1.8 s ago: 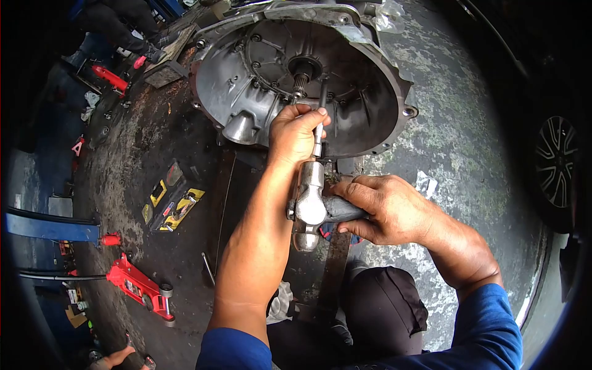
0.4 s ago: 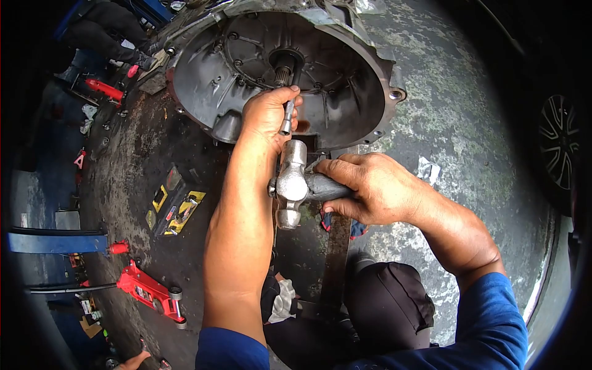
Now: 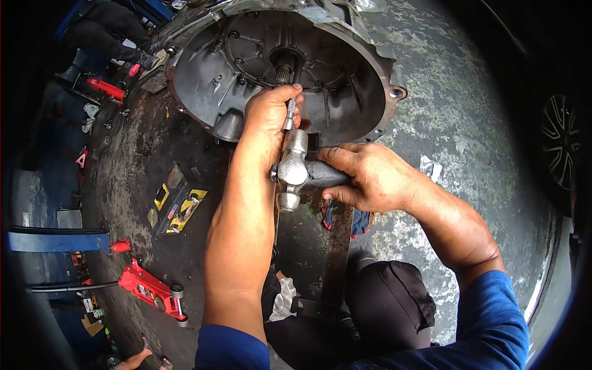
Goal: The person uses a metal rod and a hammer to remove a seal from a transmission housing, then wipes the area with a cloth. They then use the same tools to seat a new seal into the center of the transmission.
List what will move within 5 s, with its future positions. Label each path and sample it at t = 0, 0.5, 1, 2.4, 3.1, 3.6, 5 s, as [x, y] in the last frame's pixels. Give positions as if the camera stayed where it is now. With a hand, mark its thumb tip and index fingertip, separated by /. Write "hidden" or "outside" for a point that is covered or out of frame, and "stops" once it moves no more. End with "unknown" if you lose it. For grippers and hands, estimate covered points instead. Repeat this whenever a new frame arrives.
ball-peen hammer with dark handle: [311, 173] [307, 181] [302, 193] [316, 204] [306, 192] [306, 176] [327, 219]
metal rod with socket end: [292, 99] [293, 99] [293, 100] [290, 102] [289, 103] [290, 102] [307, 118]
left hand: [299, 84]/[297, 96] [299, 85]/[296, 93] [299, 82]/[298, 92] [295, 90]/[291, 87] [298, 89]/[291, 85] [301, 89]/[293, 84] [311, 116]/[283, 85]
right hand: [333, 195]/[322, 157] [330, 203]/[319, 164] [327, 214]/[314, 174] [340, 222]/[327, 186] [330, 211]/[321, 178] [328, 198]/[318, 161] [347, 240]/[337, 204]

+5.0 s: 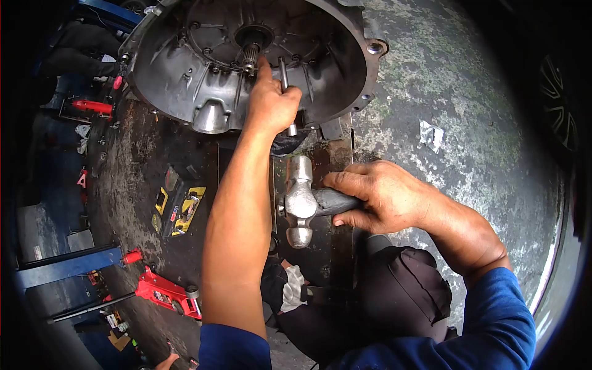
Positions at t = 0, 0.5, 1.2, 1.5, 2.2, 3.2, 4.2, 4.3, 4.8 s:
ball-peen hammer with dark handle: [318, 202] [361, 224] [369, 222] [365, 219] [356, 211] [305, 216] [264, 172] [271, 174] [257, 170]
metal rod with socket end: [287, 95] [293, 88] hidden hidden [257, 95] [251, 87] [261, 86] [260, 87] [247, 87]
left hand: [290, 92]/[256, 65] [302, 80]/[257, 57] [261, 94]/[234, 54] [262, 96]/[238, 54] [249, 76]/[251, 65] [232, 65]/[242, 54] [243, 68]/[250, 56] [241, 67]/[249, 56] [232, 63]/[241, 61]
right hand: [344, 223]/[328, 184] [369, 252]/[361, 207] [372, 252]/[367, 210] [369, 251]/[363, 208] [363, 242]/[354, 200] [325, 262]/[298, 200] [276, 205]/[257, 155] [284, 210]/[265, 159] [271, 199]/[249, 153]

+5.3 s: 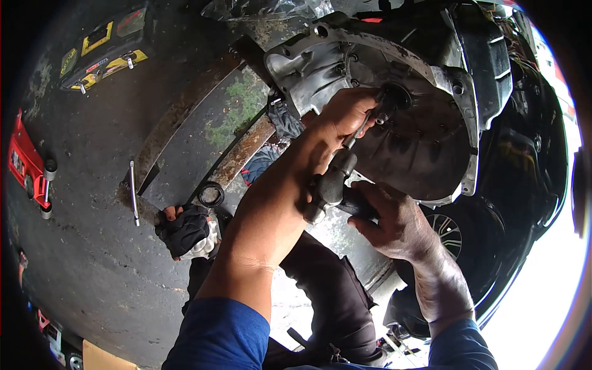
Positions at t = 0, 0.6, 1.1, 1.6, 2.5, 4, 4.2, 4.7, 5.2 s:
ball-peen hammer with dark handle: [343, 196] [346, 193] [337, 212] [341, 215] [349, 190] [356, 193] [344, 226] [351, 216] [351, 199]
metal rod with socket end: [364, 123] [364, 125] [363, 125] [360, 126] [359, 130] [361, 130] [361, 132] [354, 131] [353, 129]
left hand: [382, 98]/[383, 111] [383, 98]/[388, 106] [384, 96]/[387, 105] [386, 99]/[391, 94] [389, 105]/[390, 98] [394, 106]/[392, 94] [394, 105]/[393, 95] [387, 103]/[387, 92] [386, 102]/[390, 98]
right hand: [356, 223]/[356, 188] [358, 219]/[358, 184] [359, 228]/[353, 194] [358, 239]/[355, 201] [360, 218]/[360, 183] [364, 221]/[366, 183] [361, 244]/[359, 204] [367, 241]/[364, 200] [363, 221]/[363, 183]

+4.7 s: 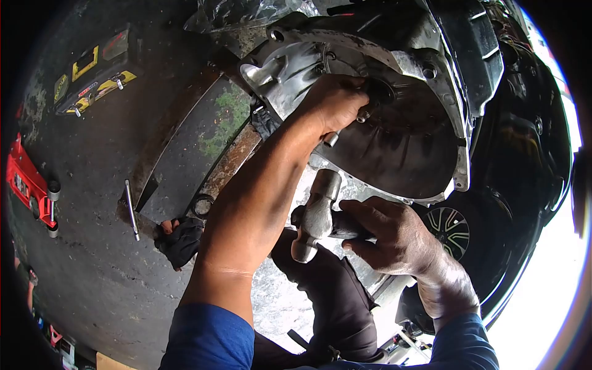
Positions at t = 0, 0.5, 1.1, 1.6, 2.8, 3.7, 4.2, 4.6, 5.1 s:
ball-peen hammer with dark handle: [332, 223] [332, 204] [315, 228] [321, 215] [321, 213] [336, 240] [368, 270] [389, 266] [374, 217]
metal rod with socket end: [337, 132] [335, 130] [336, 130] [334, 130] [344, 128] [339, 144] [332, 238] [371, 248] [366, 213]
left hand: [369, 100]/[369, 87] [367, 99]/[372, 94] [364, 99]/[370, 97] [358, 98]/[367, 96] [360, 99]/[366, 104] [354, 141]/[351, 107] [343, 227]/[331, 215] [380, 247]/[372, 240] [350, 146]/[348, 111]
right hand: [351, 247]/[344, 205] [346, 227]/[342, 187] [336, 247]/[326, 208] [338, 237]/[331, 198] [339, 235]/[331, 198] [345, 262]/[343, 227] [346, 292]/[349, 263] [382, 285]/[378, 268] [370, 230]/[375, 222]

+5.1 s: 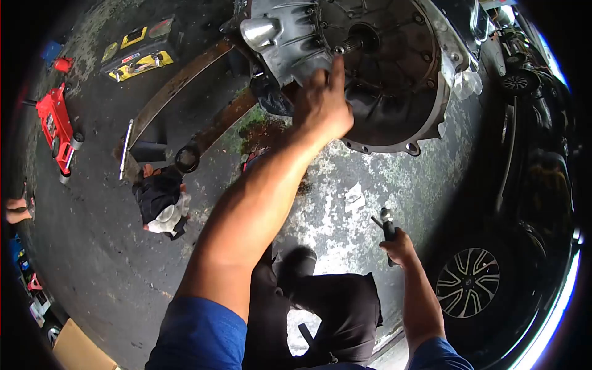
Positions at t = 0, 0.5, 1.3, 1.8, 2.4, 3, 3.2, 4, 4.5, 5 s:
ball-peen hammer with dark handle: [388, 230] [378, 221] [368, 217] [367, 217] [366, 216] [366, 216] [365, 216] [371, 226] [384, 229] [396, 236]
left hand: [343, 100]/[334, 57] [342, 77]/[344, 45] [360, 91]/[368, 54] [377, 89]/[365, 40] [379, 85]/[364, 34] [382, 79]/[361, 30] [375, 87]/[365, 35] [376, 59]/[364, 35] [351, 99]/[339, 64] [351, 77]/[347, 36]
right hand: [382, 246]/[390, 238] [374, 233]/[381, 228] [367, 227]/[372, 225] [368, 225]/[369, 223] [366, 226]/[367, 224] [367, 226]/[368, 224] [367, 226]/[367, 224] [364, 237]/[371, 234] [377, 240]/[383, 238] [389, 247]/[394, 245]

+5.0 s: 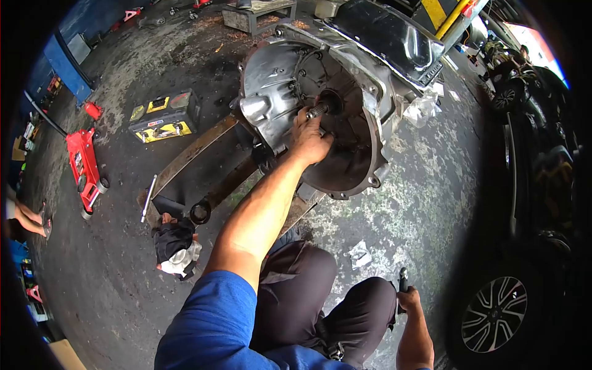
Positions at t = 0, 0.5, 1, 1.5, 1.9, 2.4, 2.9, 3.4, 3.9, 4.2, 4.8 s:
ball-peen hammer with dark handle: [403, 283] [412, 283] [409, 288] [409, 289] [408, 288] [409, 289] [406, 288] [405, 288] [404, 289] [404, 289] [430, 282]
left hand: [328, 137]/[319, 103] [339, 140]/[325, 113] [347, 142]/[331, 116] [351, 139]/[347, 114] [351, 149]/[337, 112] [348, 148]/[335, 112] [337, 151]/[337, 114] [337, 148]/[336, 116] [338, 146]/[333, 113] [338, 148]/[337, 112] [343, 155]/[338, 136]
right hand: [397, 295]/[403, 293] [405, 293]/[412, 292] [402, 298]/[410, 297] [402, 299]/[409, 298] [402, 298]/[409, 297] [402, 299]/[408, 298] [401, 298]/[406, 298] [398, 297]/[405, 296] [397, 296]/[405, 297] [397, 297]/[404, 297] [419, 288]/[426, 282]

